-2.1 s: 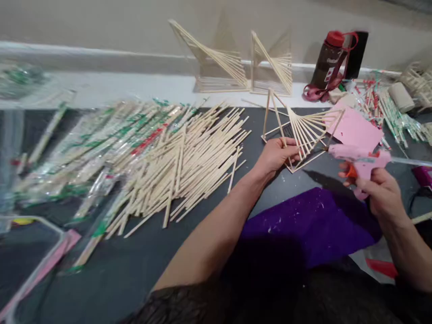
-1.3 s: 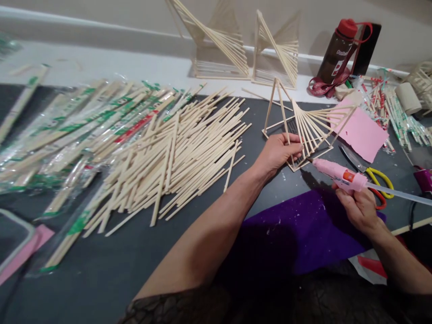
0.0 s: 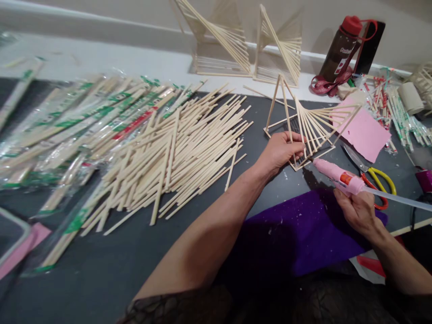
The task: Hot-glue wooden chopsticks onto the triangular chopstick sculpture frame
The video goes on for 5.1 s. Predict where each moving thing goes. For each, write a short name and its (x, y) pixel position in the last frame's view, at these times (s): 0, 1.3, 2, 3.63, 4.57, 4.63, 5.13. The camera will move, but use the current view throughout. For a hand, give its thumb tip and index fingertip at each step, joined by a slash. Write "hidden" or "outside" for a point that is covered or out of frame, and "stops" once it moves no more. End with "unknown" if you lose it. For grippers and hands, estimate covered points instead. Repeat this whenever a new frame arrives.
pink hot glue gun: hidden (340, 178) (339, 178) (372, 128) (363, 130) stops

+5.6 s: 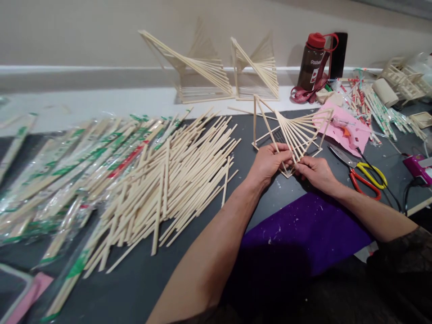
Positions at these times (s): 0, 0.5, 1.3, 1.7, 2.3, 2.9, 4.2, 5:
triangular chopstick sculpture frame: (290, 133) (290, 134) (288, 133) (288, 132) (288, 133) (288, 136) (281, 125) (276, 103)
left hand: (294, 153)/(291, 151) (294, 154)/(292, 152) (295, 154)/(292, 152) (295, 155)/(291, 152) (296, 154)/(292, 151) (295, 155)/(290, 152) (266, 133)/(260, 131) (264, 113)/(259, 112)
right hand: (294, 165)/(297, 174) (295, 165)/(297, 175) (294, 167)/(291, 170) (294, 165)/(297, 174) (293, 167)/(292, 172) (297, 169)/(294, 172) (327, 150)/(326, 139) (283, 168)/(276, 165)

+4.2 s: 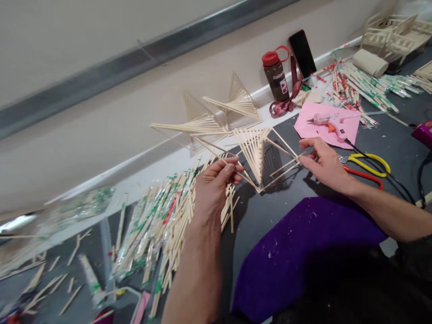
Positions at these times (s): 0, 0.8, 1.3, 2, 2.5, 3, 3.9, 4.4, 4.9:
triangular chopstick sculpture frame: (252, 150) (240, 133) (254, 141) (255, 142) (260, 146) (263, 149) (268, 149) stops
single wooden chopstick: (283, 167) (283, 167) (283, 167) (289, 162) (306, 162) (290, 152) (302, 152) stops
left hand: (237, 165)/(236, 162) (222, 154)/(222, 152) (235, 157)/(236, 154) (240, 157)/(241, 157) (246, 159)/(247, 158) (257, 164)/(258, 163) (251, 197)/(258, 188) (274, 208)/(285, 213) (256, 204)/(264, 194)
right hand: (301, 158)/(299, 146) (269, 186)/(264, 184) unknown

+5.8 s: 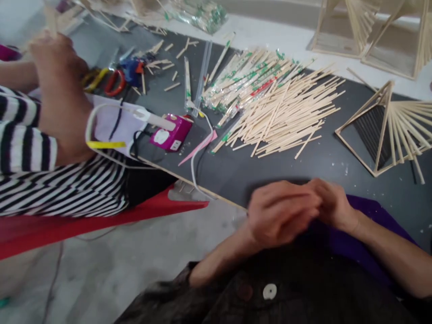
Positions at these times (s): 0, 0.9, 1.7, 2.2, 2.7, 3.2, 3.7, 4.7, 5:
purple cloth: (361, 232) (317, 226) (317, 220) (318, 216) (328, 242) (326, 261) stops
left hand: (315, 218)/(321, 218) (257, 219)/(254, 218) unknown

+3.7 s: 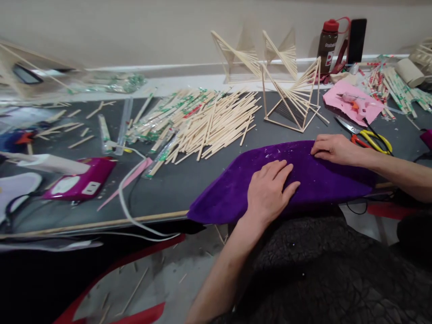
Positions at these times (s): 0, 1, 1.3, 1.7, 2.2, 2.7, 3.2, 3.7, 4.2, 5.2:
right hand: (316, 154)/(312, 157) (274, 145)/(273, 148) (269, 148)/(268, 152) (266, 149)/(264, 152) (291, 152)/(289, 154) (322, 122)/(326, 122) (346, 147)/(341, 147) (333, 137)/(325, 138) (336, 143)/(336, 146) (322, 141)/(318, 144)

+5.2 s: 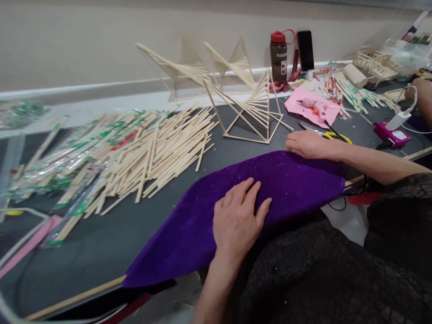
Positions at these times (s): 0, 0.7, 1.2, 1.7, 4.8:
left hand: (267, 198)/(261, 182) (266, 197)/(260, 182) (264, 197)/(259, 183) (261, 200)/(257, 186) (233, 209)/(225, 190)
right hand: (291, 149)/(288, 152) (310, 149)/(307, 151) (303, 120)/(301, 123) unknown

